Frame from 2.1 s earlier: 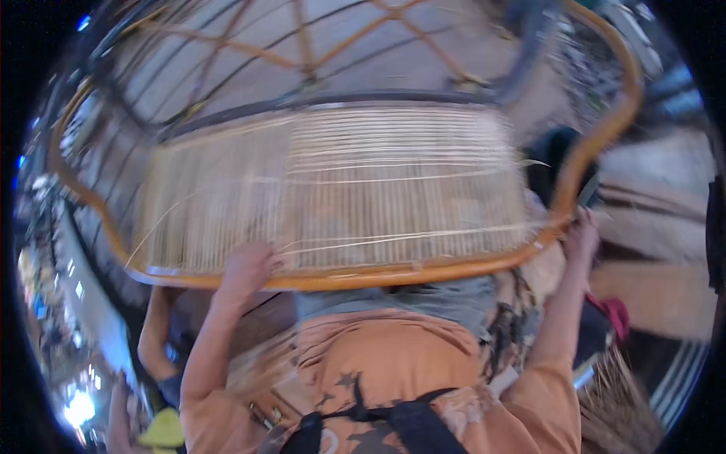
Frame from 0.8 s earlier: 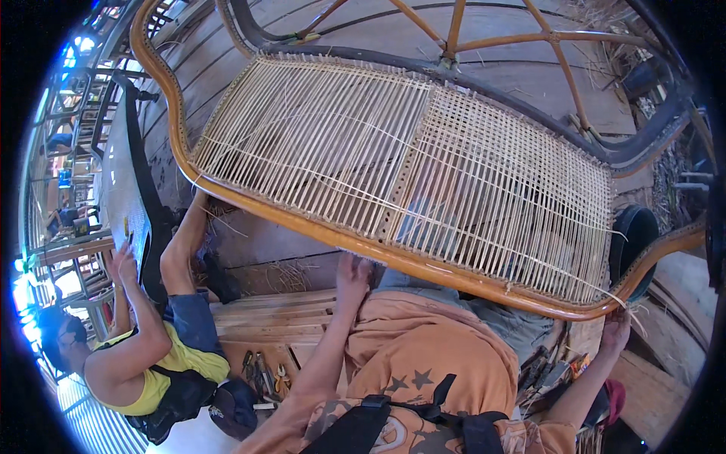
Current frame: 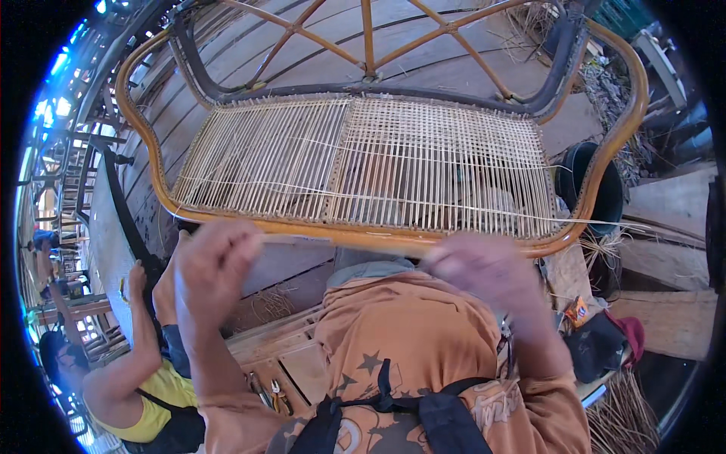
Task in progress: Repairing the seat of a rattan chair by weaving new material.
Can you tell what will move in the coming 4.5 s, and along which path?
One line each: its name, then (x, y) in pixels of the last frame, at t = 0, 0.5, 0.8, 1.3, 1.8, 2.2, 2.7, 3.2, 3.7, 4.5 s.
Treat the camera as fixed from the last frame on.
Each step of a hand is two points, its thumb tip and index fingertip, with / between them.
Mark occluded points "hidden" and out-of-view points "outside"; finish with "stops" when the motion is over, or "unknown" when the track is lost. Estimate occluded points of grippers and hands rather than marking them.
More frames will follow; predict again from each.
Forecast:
loose rattan strip: (340, 243) (518, 182) (541, 225) (677, 251) (635, 249) (596, 203) hidden hidden hidden hidden
left hand: (265, 248)/(261, 241) (294, 73)/(288, 75) outside (365, 206)/(362, 199) (331, 217)/(325, 201) (333, 222)/(325, 207) (331, 234)/(320, 218) (329, 171)/(325, 149) (317, 143)/(314, 141) (309, 133)/(310, 117)
right hand: (440, 275)/(429, 256) (614, 272)/(609, 270) (593, 318)/(587, 321) (671, 267)/(667, 263) (647, 259)/(645, 259) (600, 196)/(600, 197) (579, 222)/(578, 226) (603, 204)/(601, 195) (554, 171)/(562, 172) (620, 222)/(617, 220)

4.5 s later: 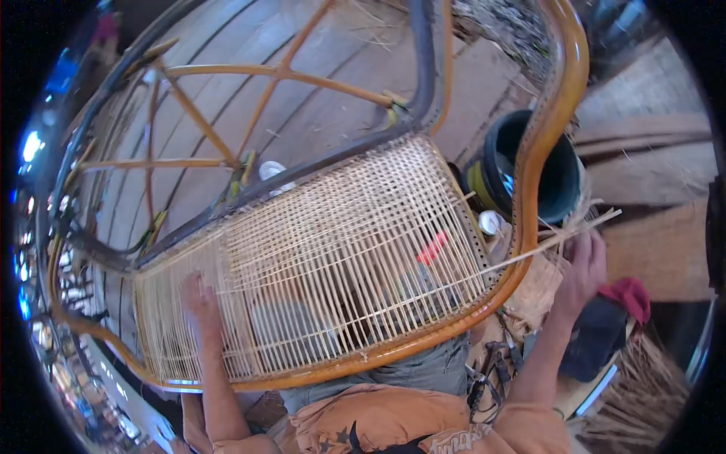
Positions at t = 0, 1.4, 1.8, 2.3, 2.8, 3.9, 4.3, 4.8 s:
long rattan weaving strand: (261, 286) (267, 285) (267, 285) (283, 277) (291, 277) stops
left hand: (205, 290)/(197, 275) (242, 368)/(226, 355) (368, 271)/(366, 259) (465, 212)/(462, 203) (466, 212)/(465, 208) (458, 205)/(455, 205) stops
right hand: (582, 234)/(578, 229) (525, 240)/(525, 229) (508, 241)/(509, 235) (515, 246)/(511, 239) (515, 240)/(510, 236) (494, 216)/(491, 212) (489, 214)/(486, 212) (493, 209)/(485, 212)

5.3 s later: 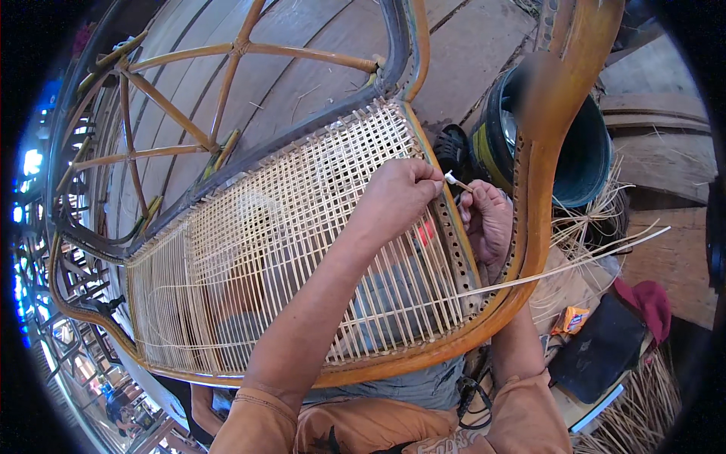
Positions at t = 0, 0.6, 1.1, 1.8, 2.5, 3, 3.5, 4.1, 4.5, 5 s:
long rattan weaving strand: (244, 276) (244, 276) (246, 275) (244, 277) (248, 277) (255, 278) (240, 278) (235, 277) (225, 281) (239, 281)
small white-tipped glue stick: (461, 184) (474, 177) (466, 182) (487, 197) (505, 212) (503, 212) (501, 212) hidden hidden hidden
left hand: (436, 185)/(436, 186) (437, 187)/(436, 186) (436, 187)/(435, 188) (430, 192)/(432, 183) (420, 198)/(418, 189) (421, 203)/(425, 191) (399, 213)/(402, 197) (200, 300)/(193, 288) (198, 291)/(195, 284) (213, 283)/(210, 287)
right hand: (481, 184)/(473, 197) (490, 180)/(479, 183) (484, 181)/(476, 187) (520, 222)/(516, 211) (508, 226)/(509, 212) (505, 222)/(513, 203) (600, 272)/(601, 259) (455, 186)/(460, 180) (463, 179)/(467, 170) (459, 179)/(465, 167)

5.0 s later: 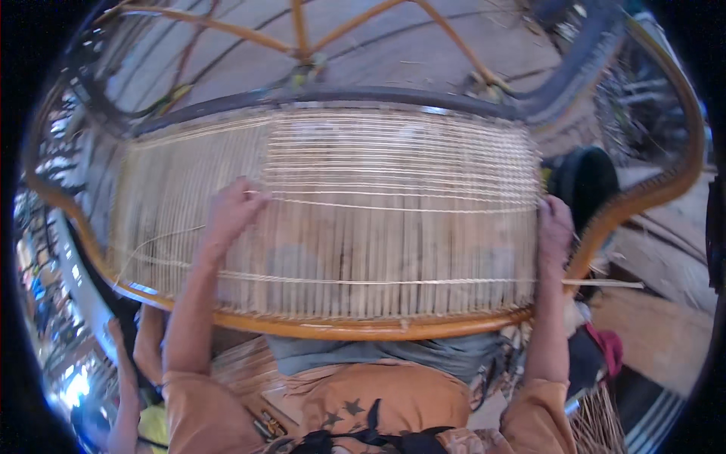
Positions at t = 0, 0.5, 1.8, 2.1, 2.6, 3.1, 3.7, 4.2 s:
left hand: (269, 193)/(257, 197) (260, 182)/(244, 197) (250, 182)/(238, 195) (279, 171)/(268, 158) (522, 211)/(520, 208) (515, 212)/(518, 205) (525, 212)/(533, 205) (522, 225)/(531, 208)
right hand: (547, 204)/(551, 199) (546, 206)/(549, 205) (543, 202)/(546, 205) (546, 205)/(545, 205) (542, 211)/(540, 204) (541, 209)/(540, 202) (542, 205)/(534, 206) (538, 206)/(531, 206)

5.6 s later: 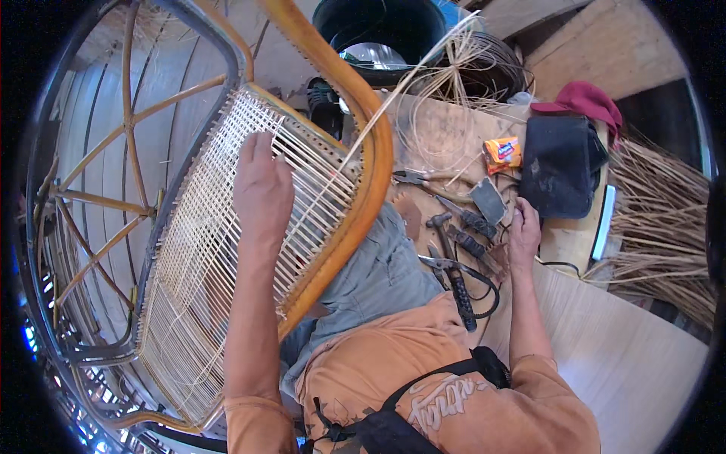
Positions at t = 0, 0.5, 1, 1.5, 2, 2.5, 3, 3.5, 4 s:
long rattan weaving strand: (210, 252) (206, 267) (203, 282) stops
left hand: (271, 158)/(268, 139) (296, 266)/(291, 251) (291, 323)/(282, 315) (289, 312)/(279, 306) (286, 303)/(271, 293) (285, 300)/(270, 290) (312, 223)/(285, 202) (321, 124)/(292, 111) (323, 129)/(294, 112)
right hand: (519, 210)/(519, 199) (502, 190)/(500, 182) (321, 128)/(311, 118) (365, 194)/(348, 185) (359, 195)/(355, 190) (345, 193)/(342, 186) (309, 96)/(305, 94) (298, 90)/(301, 92) (298, 96)/(300, 97)

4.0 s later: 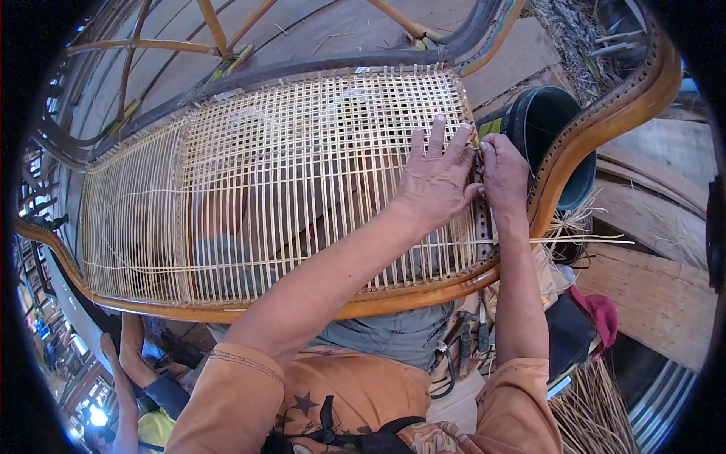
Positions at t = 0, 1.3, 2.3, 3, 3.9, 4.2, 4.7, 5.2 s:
long rattan weaving strand: (238, 188) (238, 188) (206, 178) (242, 177) (232, 198) (234, 200) (216, 194) (223, 191)
dark-handled knife: hidden hidden (480, 314) (572, 275) (480, 206) (439, 212) (510, 170) (479, 192)
left hand: (476, 189)/(470, 148) (422, 225)/(416, 184) (152, 202)/(149, 184) (194, 186)/(183, 190) (181, 194)/(173, 208) (182, 193)/(172, 208) (164, 184)/(160, 180) (426, 159)/(424, 157)
right hand: (487, 144)/(484, 144) (474, 145)/(476, 142) (494, 323)/(496, 317) (562, 290)/(564, 268) (487, 183)/(498, 187) (444, 171)/(465, 177) (517, 175)/(513, 169) (486, 207)/(490, 188)

